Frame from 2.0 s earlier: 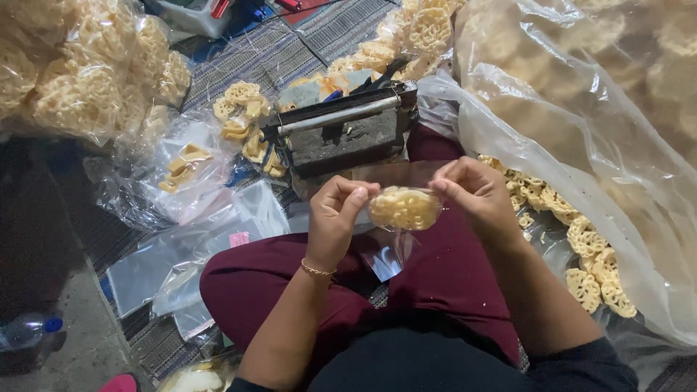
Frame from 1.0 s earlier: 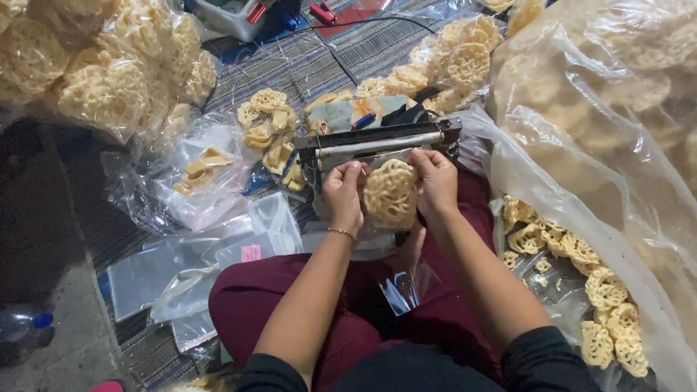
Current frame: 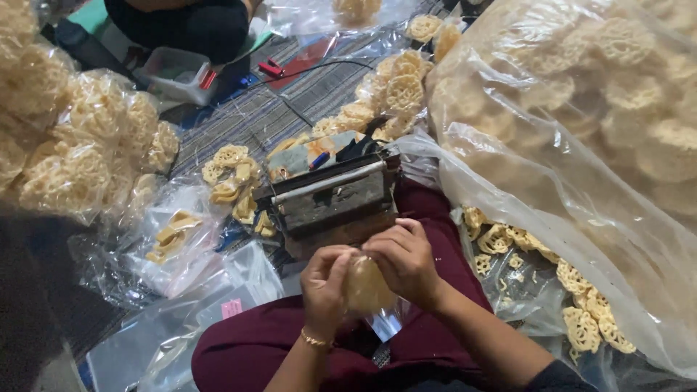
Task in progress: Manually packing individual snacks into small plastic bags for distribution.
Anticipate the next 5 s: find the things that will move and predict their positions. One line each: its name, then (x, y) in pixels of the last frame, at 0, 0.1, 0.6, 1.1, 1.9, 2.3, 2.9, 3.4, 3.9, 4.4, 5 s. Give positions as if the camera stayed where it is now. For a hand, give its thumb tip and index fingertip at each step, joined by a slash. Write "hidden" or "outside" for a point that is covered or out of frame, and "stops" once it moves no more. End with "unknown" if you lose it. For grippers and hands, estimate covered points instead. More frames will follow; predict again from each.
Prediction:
clear packet of round crackers: (368, 285) (372, 287) (383, 275) (373, 277) (400, 45) (340, 86) stops
small clear plastic bag: (386, 321) (386, 321) (386, 321) (386, 321) (386, 321) (386, 321) (386, 321) (381, 299) (384, 312) (391, 306) (409, 315)
left hand: (346, 256)/(352, 256) (343, 257)/(349, 259) (341, 263)/(348, 245) (365, 270)/(355, 236) (357, 230)/(377, 203) (379, 243)/(397, 222) (404, 312)/(394, 285) (426, 337)/(410, 300) (407, 323)/(408, 320) (397, 296)/(399, 285) (410, 300)/(416, 298)
right hand: (374, 249)/(368, 251) (395, 251)/(389, 251) (389, 323)/(386, 277) (397, 310)/(385, 292) (438, 224)/(449, 172) (439, 278)/(425, 227) (449, 272)/(447, 233) (527, 289)/(526, 276) (554, 297)/(554, 289) (551, 296)/(550, 288) (496, 275)/(491, 263)

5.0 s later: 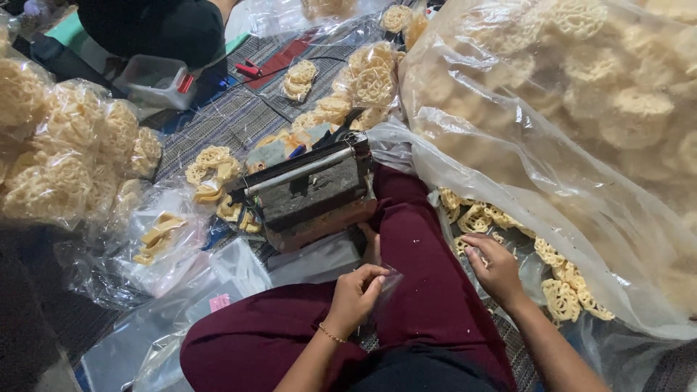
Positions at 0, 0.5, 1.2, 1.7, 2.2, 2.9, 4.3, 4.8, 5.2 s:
small clear plastic bag: (380, 292) (390, 300) (413, 238) (408, 256) (378, 276) (329, 266) (366, 281) (409, 288) (412, 282)
clump of lattice crackers: hidden hidden hidden hidden hidden hidden (510, 236) (466, 241) (504, 256)
large plastic sack of crackers: (561, 136) (561, 136) (561, 136) (561, 136) (581, 126) (586, 172) stops
left hand: (383, 279)/(388, 277) (398, 287)/(406, 279) (389, 294)/(389, 294) (347, 265)/(338, 247) (315, 263)/(317, 253) (303, 281)/(315, 269) (307, 280)/(321, 277) (369, 289)/(383, 279) (358, 288)/(372, 279)
right hand: (467, 251)/(463, 240) (410, 297)/(404, 283) (455, 237)/(449, 237) (472, 239)/(471, 230) (536, 170)/(584, 152) (432, 180)/(445, 178) (518, 236)/(523, 234) (485, 242)/(490, 224) (500, 256)/(523, 238)

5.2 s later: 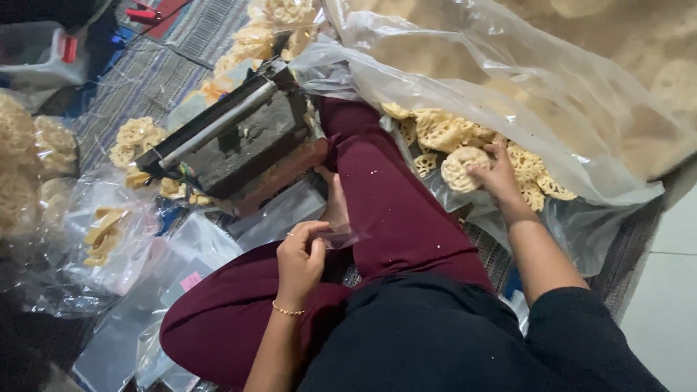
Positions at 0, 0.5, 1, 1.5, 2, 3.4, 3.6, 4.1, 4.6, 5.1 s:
small clear plastic bag: (335, 236) (338, 239) (336, 232) (327, 236) (348, 227) (328, 250) (329, 252) (335, 235) (335, 258) (363, 270)
clump of lattice crackers: (465, 169) (444, 174) (436, 181) (436, 181) (436, 181) (436, 181) (436, 181) (436, 181) (436, 181) hidden
round lattice cracker: hidden hidden hidden (463, 136) (357, 202) (326, 232) (328, 236) (335, 225) (332, 249) (359, 281)
left hand: (318, 241)/(330, 228) (319, 241)/(331, 229) (313, 236)/(325, 223) (298, 238)/(312, 230) (327, 235)/(334, 221) (314, 241)/(307, 222) (312, 242)/(314, 224) (322, 259)/(296, 205) (325, 246)/(325, 218) (341, 255)/(349, 231)
right hand: (463, 169)/(484, 145) (434, 175)/(458, 174) (455, 154)/(472, 137) (458, 124)/(474, 117) (376, 205)/(377, 189) (354, 232)/(338, 209) (343, 240)/(328, 223) (355, 230)/(335, 200) (342, 237)/(348, 236) (426, 158)/(421, 153)

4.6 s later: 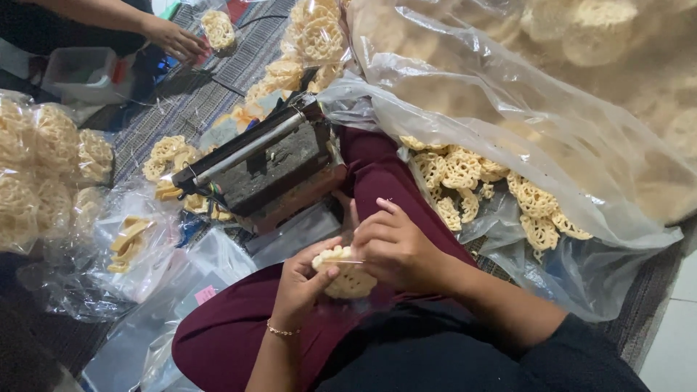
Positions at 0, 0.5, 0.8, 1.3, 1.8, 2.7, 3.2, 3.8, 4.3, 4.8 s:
small clear plastic bag: (347, 281) (373, 294) (358, 292) (359, 246) (355, 281) (361, 300) (355, 292) (361, 287) (341, 282) (340, 299)
round lattice cracker: (345, 272) (369, 305) (360, 307) (350, 256) (357, 284) hidden hidden hidden hidden hidden
round lattice cracker: (534, 198) (534, 198) (526, 189) (420, 179) (352, 237) (363, 291) (352, 281) hidden hidden hidden
round lattice cracker: hidden hidden hidden hidden hidden (464, 206) (458, 183) (349, 253) (333, 261) hidden
left hand: (339, 269)/(339, 241) (354, 278)/(362, 256) (363, 319)/(363, 288) (354, 274)/(348, 240) (353, 284)/(349, 250) (344, 270)/(359, 274) (344, 281)/(339, 245) (361, 268)/(354, 230) (325, 259)/(334, 235) (325, 248)/(338, 231)
right hand: (355, 260)/(361, 261) (439, 189)/(434, 184) (519, 203)/(534, 198) (434, 173)/(445, 163) (379, 222)/(368, 204) (461, 186)/(458, 190) (462, 192)/(469, 179) (367, 250)/(362, 241) (348, 259)/(335, 234) (332, 249)/(336, 250)

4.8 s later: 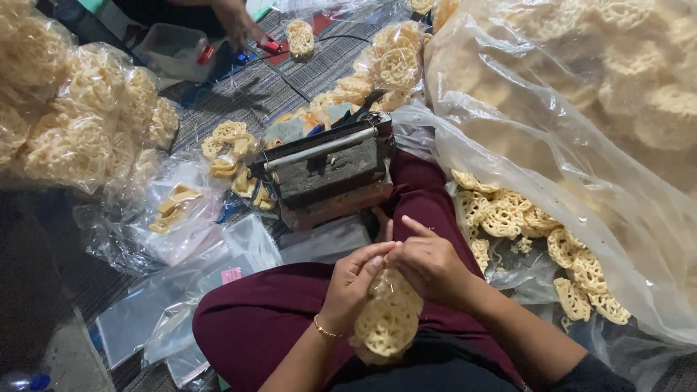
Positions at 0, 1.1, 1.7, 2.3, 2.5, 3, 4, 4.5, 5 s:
small clear plastic bag: (387, 310) (387, 278) (384, 249) (378, 241) (374, 229) (350, 202) (348, 226) (359, 263) (364, 289)
left hand: (381, 258)/(395, 246) (376, 236)/(390, 220) (346, 227)/(348, 232) (341, 234)/(343, 214) (334, 224)/(337, 215) (304, 167)/(303, 169) (323, 203)/(325, 205) (303, 239)/(311, 239) (348, 297)/(336, 268)
right hand: (391, 261)/(393, 262) (420, 224)/(416, 220) (420, 224)/(431, 219) (404, 237)/(398, 217) (397, 219)/(385, 217) (353, 147)/(354, 148) (342, 191)/(341, 172) (411, 208)/(405, 217) (370, 312)/(363, 288)

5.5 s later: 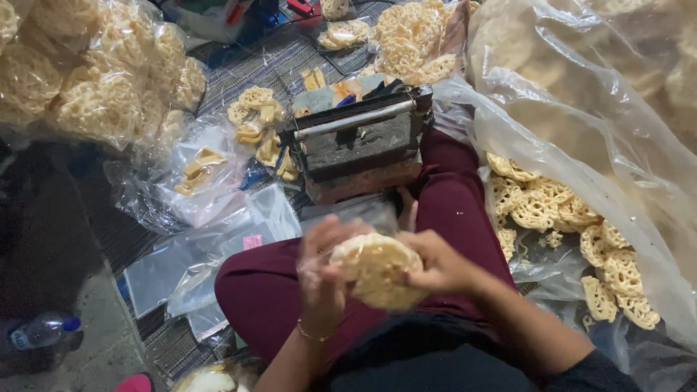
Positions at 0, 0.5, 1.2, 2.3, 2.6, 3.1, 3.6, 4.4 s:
small clear plastic bag: (377, 270) (409, 22) (414, 7) hidden hidden hidden hidden hidden
small clear plastic bag: hidden (344, 218) (359, 217) (469, 240) (463, 236) (431, 263) (401, 255) (365, 268)
left hand: (327, 268)/(334, 218) (378, 224)/(370, 215) (369, 219)/(361, 210) (421, 228)/(412, 197) (414, 227)/(413, 206) (419, 245)/(419, 248) (400, 248)/(397, 225) (354, 246)/(364, 236)
right hand: (391, 278)/(389, 269) (431, 190)/(423, 175) (522, 239)/(519, 228) (510, 221)/(485, 211) (526, 214)/(493, 202) (497, 230)/(493, 185) (501, 204)/(509, 187) (508, 202)/(541, 185)

